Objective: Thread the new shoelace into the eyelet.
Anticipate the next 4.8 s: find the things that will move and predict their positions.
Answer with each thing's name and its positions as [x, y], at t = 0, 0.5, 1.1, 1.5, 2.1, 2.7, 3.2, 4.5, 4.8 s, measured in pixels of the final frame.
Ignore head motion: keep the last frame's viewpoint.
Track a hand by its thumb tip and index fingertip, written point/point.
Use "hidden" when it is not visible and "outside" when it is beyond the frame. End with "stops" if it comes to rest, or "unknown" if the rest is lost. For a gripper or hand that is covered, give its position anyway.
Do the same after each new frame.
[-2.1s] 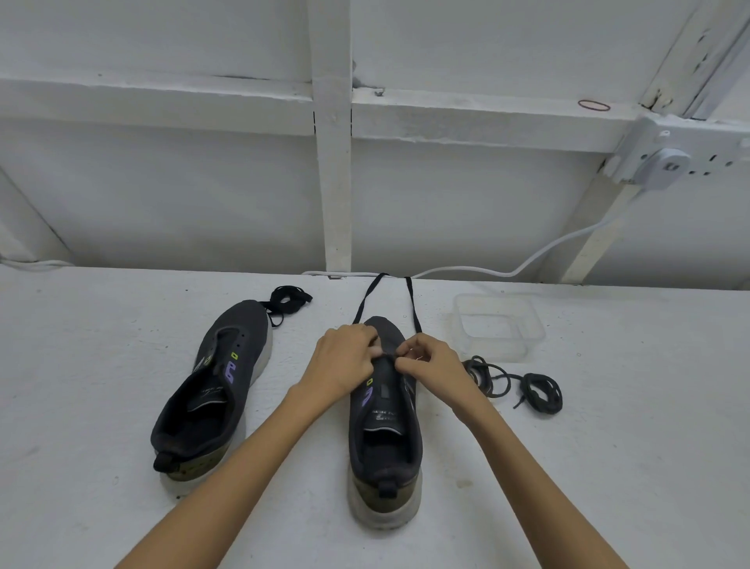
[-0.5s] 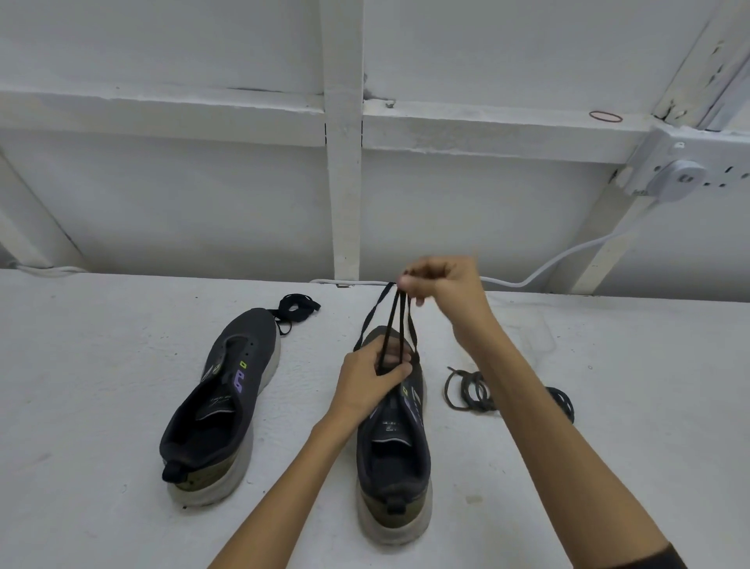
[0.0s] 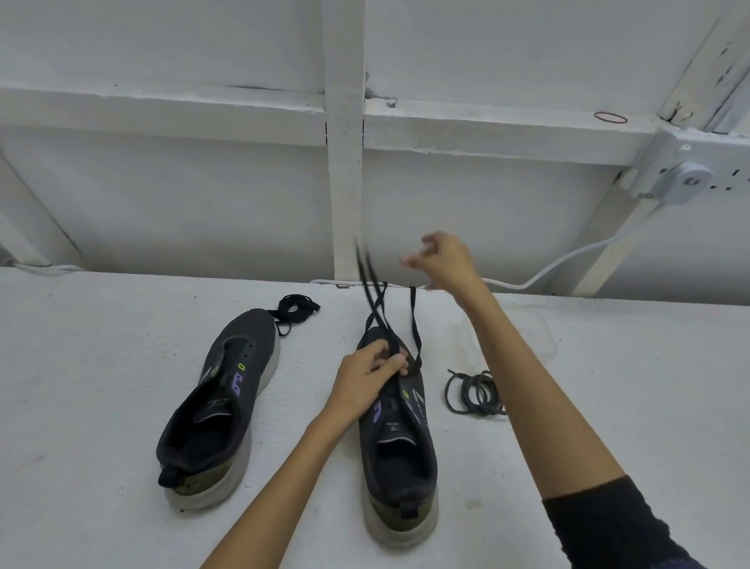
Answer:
flat black shoelace: [380, 310] [393, 337] [409, 271] [399, 327] [411, 294] [418, 311] [388, 319] [417, 232] [414, 245]
left hand: [401, 356]/[401, 361] [410, 369]/[406, 349] [408, 370]/[405, 355] [407, 372]/[405, 360] [407, 372]/[407, 358] [407, 374]/[408, 360] [408, 366]/[390, 335] [415, 380]/[389, 338] [424, 334]/[421, 315]
right hand: [402, 258]/[418, 255] [385, 326]/[394, 336] [423, 165]/[424, 170] [413, 333]/[422, 329] [432, 262]/[438, 253] [458, 274]/[454, 270] [382, 326]/[386, 329] [445, 115]/[440, 120] [440, 136]/[434, 137]

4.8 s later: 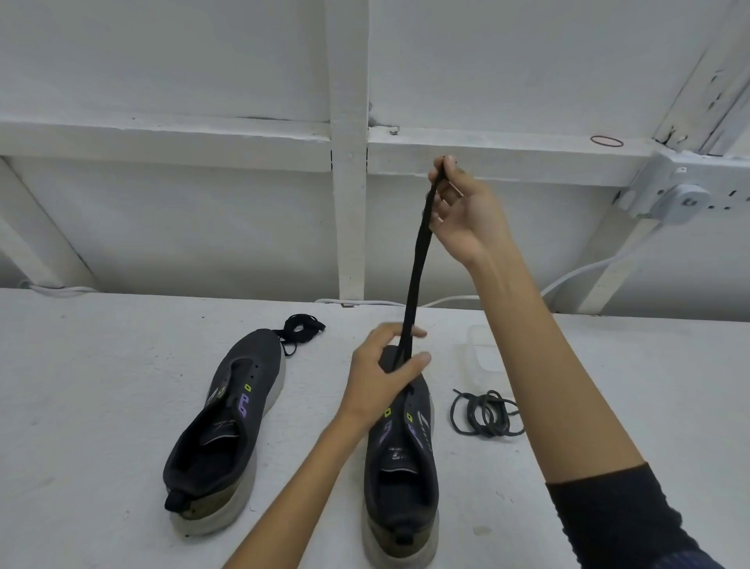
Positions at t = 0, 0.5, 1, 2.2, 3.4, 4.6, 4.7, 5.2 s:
flat black shoelace: [417, 267] [403, 382] [394, 385] [388, 398] [383, 391] stops
left hand: [428, 355]/[425, 337] [311, 308]/[311, 291] [252, 379]/[251, 366] [337, 331]/[343, 318] [358, 413]/[363, 411] [369, 382]/[371, 382] [368, 386]/[370, 389] [371, 388]/[369, 391]
right hand: [441, 163]/[435, 165] [463, 316]/[451, 296] [471, 419]/[460, 425] [418, 330]/[425, 332] [411, 400]/[404, 403] [381, 406]/[378, 396] stops

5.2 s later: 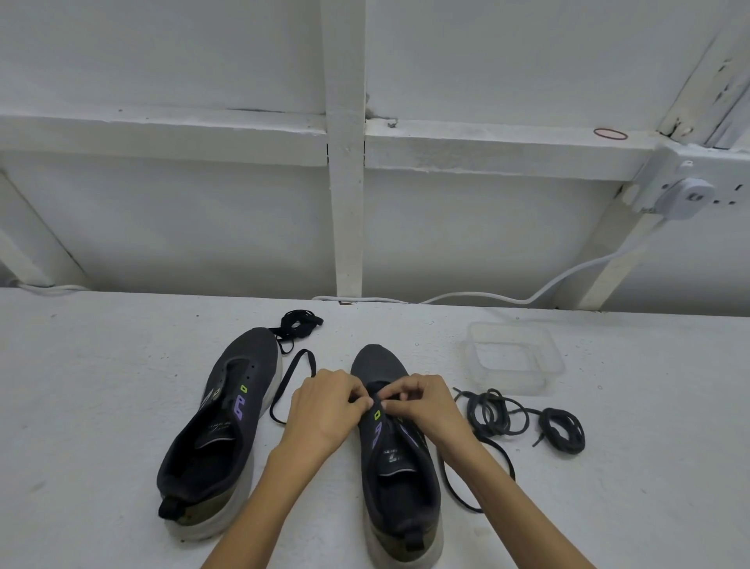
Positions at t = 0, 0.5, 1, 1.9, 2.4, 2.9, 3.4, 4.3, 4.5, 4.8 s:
flat black shoelace: [382, 391] [379, 393] [379, 394] [391, 393] [394, 394] [397, 394] [393, 395] [385, 388] [392, 388] [401, 387]
left hand: [370, 388]/[367, 391] [379, 401]/[365, 406] [379, 403]/[368, 389] [386, 386]/[390, 392] [392, 394]/[397, 393] [407, 400]/[405, 391] [397, 400]/[395, 396] [383, 394]/[377, 365] [402, 401]/[379, 360] [417, 410]/[397, 366]
right hand: [379, 405]/[376, 397] [373, 405]/[369, 402] [389, 402]/[387, 402] [408, 405]/[406, 401] [412, 404]/[405, 403] [418, 406]/[410, 393] [400, 405]/[401, 391] [387, 395]/[386, 394] [393, 388]/[396, 391] [407, 377]/[406, 380]

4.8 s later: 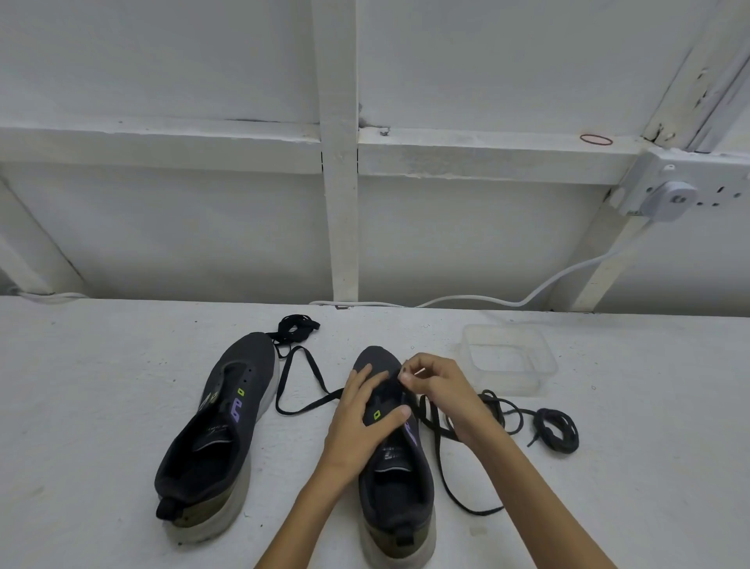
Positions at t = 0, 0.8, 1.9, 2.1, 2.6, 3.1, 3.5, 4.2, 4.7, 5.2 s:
flat black shoelace: [396, 388] [399, 383] [387, 386] [388, 371] [400, 296] [390, 380] [381, 367] [380, 308] [383, 350] [384, 328]
left hand: [411, 410]/[392, 368] [388, 375]/[392, 377] [409, 388]/[397, 394] [408, 392]/[406, 385] [405, 395]/[402, 386] [405, 395]/[401, 390] [405, 397]/[400, 389] [403, 400]/[403, 390] [408, 398]/[405, 381] [410, 401]/[404, 379]
right hand: [401, 378]/[401, 381] [406, 368]/[404, 373] [390, 373]/[382, 373] [389, 339]/[384, 342] [419, 176]/[422, 164] [376, 371]/[394, 381] [378, 342]/[386, 348] [392, 248]/[390, 258] [382, 364]/[389, 367] [381, 299]/[386, 301]

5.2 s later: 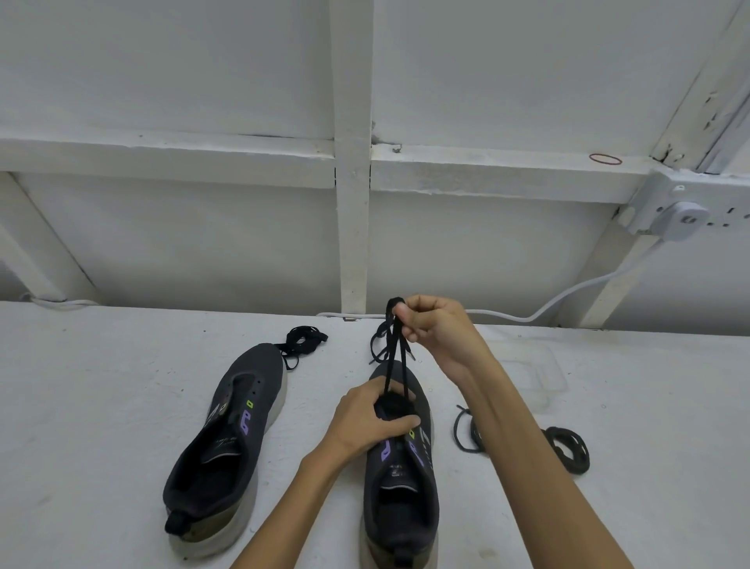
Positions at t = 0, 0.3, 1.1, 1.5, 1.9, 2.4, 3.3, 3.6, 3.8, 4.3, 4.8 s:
flat black shoelace: [395, 343] [396, 336] [403, 390] [393, 406] [394, 407] [389, 410] [401, 416] stops
left hand: [419, 417]/[413, 394] [416, 417]/[398, 396] [362, 335]/[365, 311] [278, 381]/[281, 368] [261, 356]/[261, 364] [350, 349]/[364, 333] [401, 430]/[402, 431] [411, 424]/[411, 417] [411, 426]/[412, 420] [413, 429]/[416, 419] [406, 427]/[403, 431]
right hand: [392, 313]/[397, 316] [395, 303]/[400, 303] [466, 332]/[463, 306] [500, 375]/[497, 376] [470, 366]/[468, 364] [411, 369]/[395, 364] [426, 438]/[422, 442] [423, 430]/[425, 435] [426, 432]/[429, 435] [422, 428]/[422, 430] [410, 425]/[419, 420]

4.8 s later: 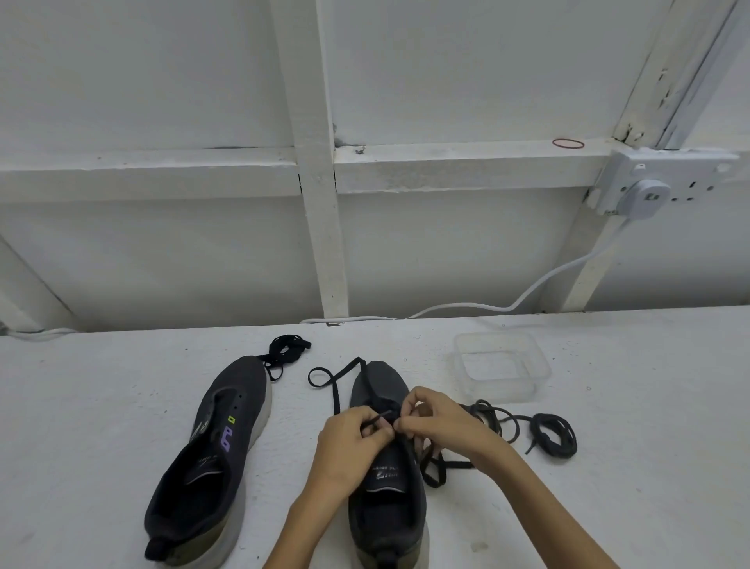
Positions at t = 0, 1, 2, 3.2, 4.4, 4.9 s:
flat black shoelace: [387, 419] [375, 413] [377, 415] [378, 408] [378, 404] [382, 393]
left hand: [390, 428]/[387, 433] [356, 435]/[363, 427] [364, 423]/[363, 428] [348, 429]/[367, 405] [394, 418]/[388, 385] [408, 420]/[397, 401]
right hand: [393, 426]/[402, 420] [375, 429]/[370, 429] [375, 431]/[370, 426] [392, 413]/[386, 417] [377, 396]/[379, 394] [381, 361]/[382, 362]

